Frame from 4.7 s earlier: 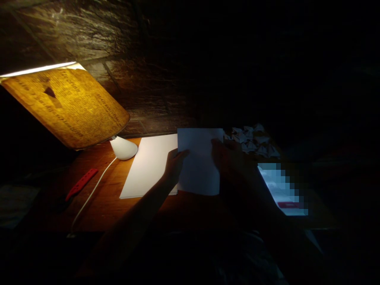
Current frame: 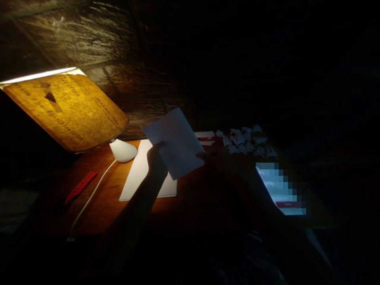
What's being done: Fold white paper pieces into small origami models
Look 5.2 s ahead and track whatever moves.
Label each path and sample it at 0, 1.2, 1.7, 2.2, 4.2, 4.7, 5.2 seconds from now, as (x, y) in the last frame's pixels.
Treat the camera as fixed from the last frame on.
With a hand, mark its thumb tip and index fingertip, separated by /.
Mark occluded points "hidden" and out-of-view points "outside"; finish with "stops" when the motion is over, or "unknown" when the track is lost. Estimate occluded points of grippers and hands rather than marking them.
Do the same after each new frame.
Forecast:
folded white paper sheet: (176, 144) (196, 162) (199, 162) (199, 165) (196, 161) (194, 158) (191, 154)
left hand: (166, 142)/(162, 144) (187, 153)/(185, 156) (189, 154)/(186, 156) (191, 155)/(188, 158) (188, 152)/(185, 156) (186, 151)/(184, 154) (183, 148)/(180, 151)
right hand: (196, 155)/(204, 164) (203, 151)/(205, 148) (208, 142)/(213, 152) (213, 139)/(217, 147) (207, 142)/(215, 154) (204, 145)/(213, 156) unknown

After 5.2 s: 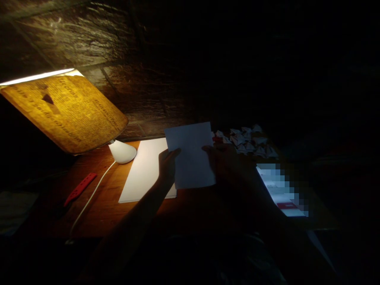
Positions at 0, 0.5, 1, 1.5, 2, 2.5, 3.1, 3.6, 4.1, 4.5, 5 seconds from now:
folded white paper sheet: (191, 155) (190, 154) (186, 152) (183, 149) (179, 147) (175, 144) (176, 146) (194, 159) (198, 173) stops
left hand: (182, 150)/(180, 152) (179, 148)/(178, 151) (177, 147)/(174, 150) (173, 145)/(171, 148) (169, 144)/(166, 146) (165, 143)/(162, 146) (167, 143)/(164, 147) (181, 149)/(179, 151) (197, 162)/(201, 150) (203, 169)/(208, 154) (204, 172)/(209, 157)

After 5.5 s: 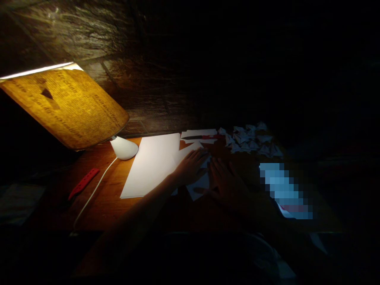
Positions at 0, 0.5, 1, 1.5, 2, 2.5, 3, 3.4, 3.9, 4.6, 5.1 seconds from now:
folded white paper sheet: (201, 169) (199, 172) (200, 176) stops
right hand: (202, 188)/(209, 163) (198, 193)/(209, 168) (196, 193)/(207, 164) (196, 192)/(207, 165) (196, 191)/(206, 164) (195, 190)/(207, 163) (197, 183)/(205, 161) (196, 184)/(205, 160) (198, 182)/(206, 161) (201, 193)/(209, 166) (211, 213)/(214, 177)

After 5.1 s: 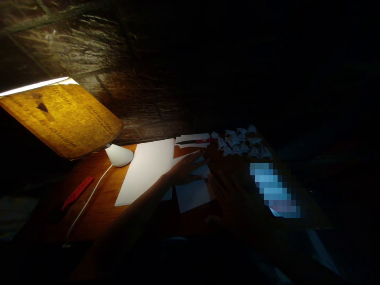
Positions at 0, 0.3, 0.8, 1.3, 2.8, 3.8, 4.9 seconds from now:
folded white paper sheet: (194, 180) (193, 181) (194, 182) (193, 183) (181, 177) stops
left hand: (203, 179)/(209, 160) (203, 179)/(209, 160) (203, 176)/(203, 153) (200, 174)/(200, 156) (189, 170)/(196, 157) (185, 170)/(196, 159) (189, 170)/(195, 158)
right hand: (204, 215)/(206, 180) (209, 229)/(209, 188) (212, 241)/(211, 196) (213, 204)/(211, 188) (197, 165)/(197, 166) (201, 173)/(200, 176) (204, 187)/(202, 188)

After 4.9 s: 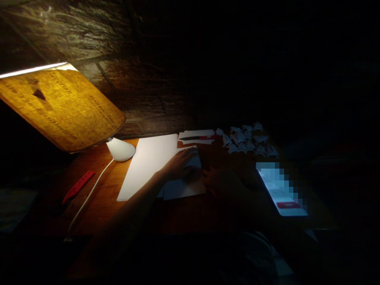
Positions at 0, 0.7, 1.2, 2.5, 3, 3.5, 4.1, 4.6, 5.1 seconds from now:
folded white paper sheet: (184, 173) (184, 173) (184, 174) (185, 175) (185, 174) (184, 174) (184, 178) (192, 179) (191, 177)
left hand: (193, 167)/(199, 155) (193, 168)/(201, 159) (194, 166)/(201, 157) (201, 161)/(199, 145) (201, 161)/(199, 145) (200, 162)/(198, 145) (192, 184)/(202, 163) (200, 189)/(200, 160) (198, 191)/(206, 168)
right hand: (209, 184)/(207, 185) (198, 203)/(199, 175) (193, 213)/(197, 177) (192, 214)/(196, 178) (192, 214)/(195, 179) (193, 217)/(195, 182) (205, 180)/(201, 173) (202, 136)/(204, 137) (202, 135)/(204, 135)

